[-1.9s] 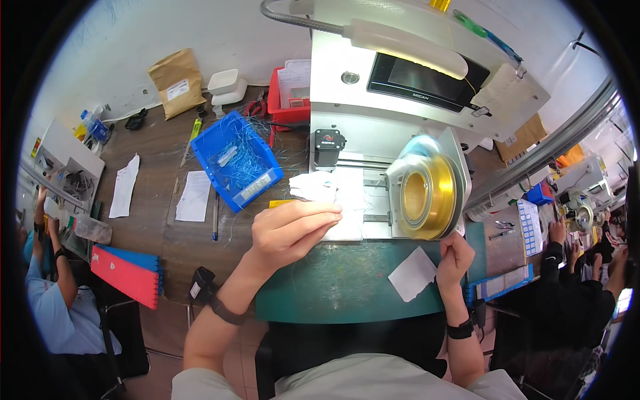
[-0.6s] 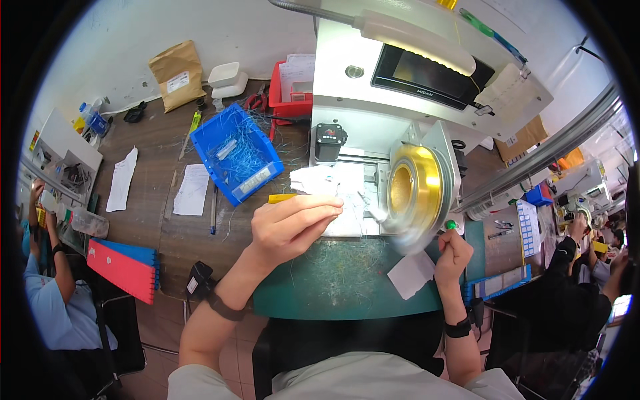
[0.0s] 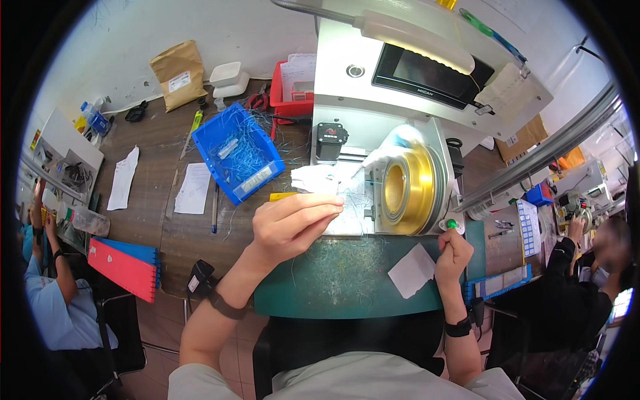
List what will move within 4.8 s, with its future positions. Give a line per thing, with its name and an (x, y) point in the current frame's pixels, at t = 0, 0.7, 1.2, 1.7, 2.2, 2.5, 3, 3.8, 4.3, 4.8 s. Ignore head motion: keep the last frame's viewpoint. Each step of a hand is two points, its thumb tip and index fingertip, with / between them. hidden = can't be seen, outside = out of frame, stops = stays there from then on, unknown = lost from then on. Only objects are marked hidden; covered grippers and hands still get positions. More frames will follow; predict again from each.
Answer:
white needle-tip glue bottle: hidden hidden hidden hidden (554, 282) (482, 267) (447, 205) (514, 231) (571, 197) (533, 174)
left hand: (331, 212)/(336, 209) (333, 212)/(340, 208) (336, 214)/(341, 209) (333, 218)/(339, 210) (337, 215)/(343, 210) (337, 218)/(342, 210) (344, 228)/(346, 221) (345, 229)/(347, 223) (279, 214)/(313, 213) (321, 216)/(328, 209)
right hand: (448, 240)/(444, 245) (495, 251)/(489, 257) (543, 173)/(551, 162) (539, 178)/(537, 172) (561, 285)/(562, 256) (442, 285)/(450, 248) (420, 208)/(444, 158) (531, 238)/(514, 191) (559, 193)/(577, 185) (531, 174)/(542, 156)

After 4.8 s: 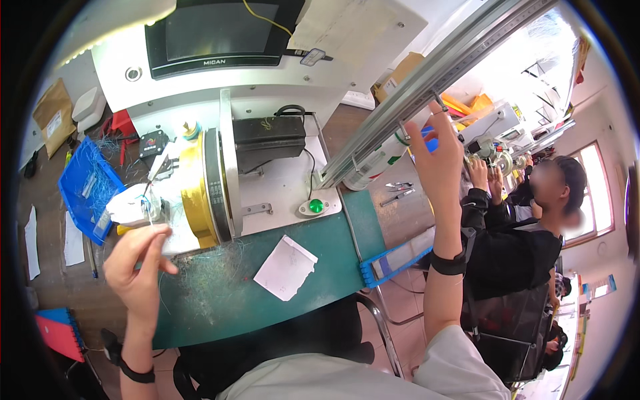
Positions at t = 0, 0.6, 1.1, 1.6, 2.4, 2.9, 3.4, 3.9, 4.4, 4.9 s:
small white paper piece: (285, 268) (285, 274) (310, 276) (129, 231) (139, 251) (340, 255) stops
black utility knife: (397, 197) (397, 197) (397, 197) (397, 197) (397, 197) (397, 197) (397, 197) (401, 198) (384, 194) (193, 174)
left hand: (159, 239)/(163, 229) (163, 239)/(169, 236) (170, 239)/(173, 238) (169, 245)/(164, 236) (170, 248)/(165, 238) (179, 252)/(176, 246) (157, 241)/(171, 223) (169, 247)/(174, 234) (172, 243)/(176, 239) (162, 244)/(159, 236)
right hand: (415, 125)/(428, 101) (304, 260)/(308, 242) (346, 247)/(345, 243) (186, 206)/(178, 187) (191, 228)/(177, 217) (363, 216)/(365, 208) (407, 201)/(400, 188) (403, 198)/(399, 190) (362, 205)/(361, 199) (163, 203)/(158, 192)

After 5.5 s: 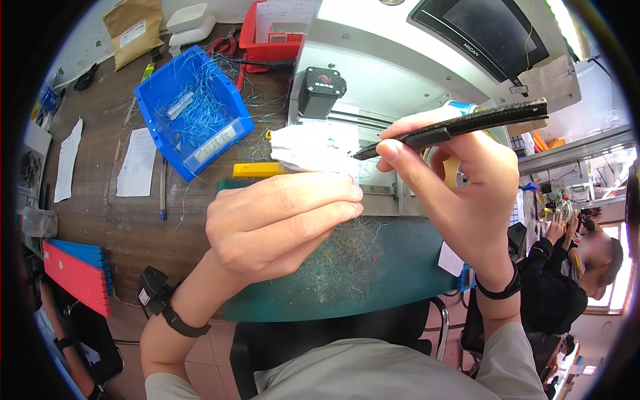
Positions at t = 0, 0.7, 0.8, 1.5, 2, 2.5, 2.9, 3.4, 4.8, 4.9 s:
black utility knife: (452, 128) (480, 255) (476, 258) (430, 193) (424, 209) (467, 221) (490, 287) (485, 208) stops
left hand: (333, 212)/(349, 203) (233, 48)/(230, 12) (368, 97)/(356, 80) (336, 127)/(331, 125) (333, 124)/(339, 116) (327, 116)/(337, 97) (285, 73)/(300, 13) (306, 79)/(324, 38) (410, 177)/(417, 175) (410, 174)/(417, 172)
right hand: (395, 147)/(395, 139) (430, 259)/(441, 252) (424, 269)/(436, 260) (392, 171)/(394, 154) (387, 185)/(389, 165) (428, 191)/(441, 175) (473, 267)/(482, 262) (381, 247)/(372, 221) (507, 203)/(512, 194) (527, 183)/(533, 175)

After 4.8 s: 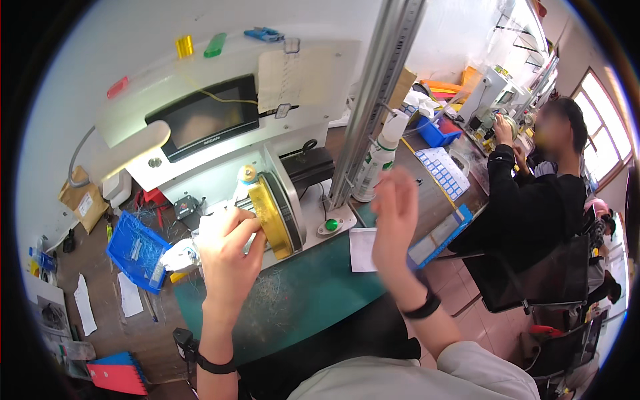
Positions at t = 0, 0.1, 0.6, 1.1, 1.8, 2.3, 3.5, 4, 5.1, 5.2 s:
tiny thread-wound part: hidden hidden (369, 141) (394, 128) (393, 277) (381, 270) (479, 230) (470, 226) (451, 242) (450, 243)
left hand: (259, 234)/(257, 232) (258, 232)/(255, 230) (329, 145)/(341, 113) (386, 119)/(377, 108) (369, 293)/(359, 277) (371, 287)/(365, 273) (402, 285)/(415, 248) stops
right hand: (375, 190)/(381, 178) (385, 158)/(391, 145) (370, 159)/(365, 143) (378, 147)/(385, 129) (373, 282)/(385, 271) (364, 281)/(372, 265) (478, 231)/(483, 225) (471, 230)/(473, 224) (450, 244)/(451, 243) (450, 244)/(451, 243)

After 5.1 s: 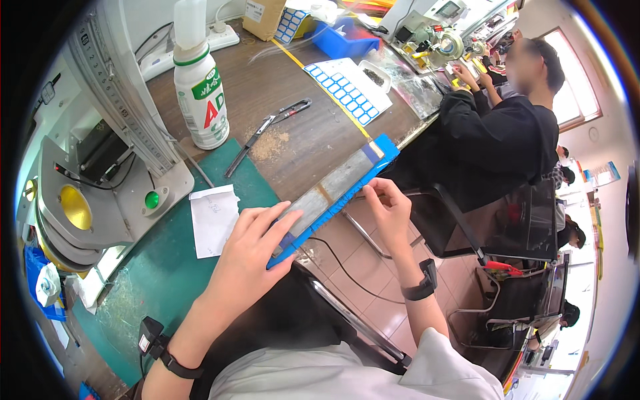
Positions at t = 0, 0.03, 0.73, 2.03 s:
left hand: (287, 258)/(299, 214) (287, 258)/(299, 214) (275, 286)/(260, 218) (112, 349)/(105, 348)
right hand: (365, 188)/(367, 185) (365, 188)/(367, 185) (397, 199)/(397, 195) (111, 320)/(109, 312)

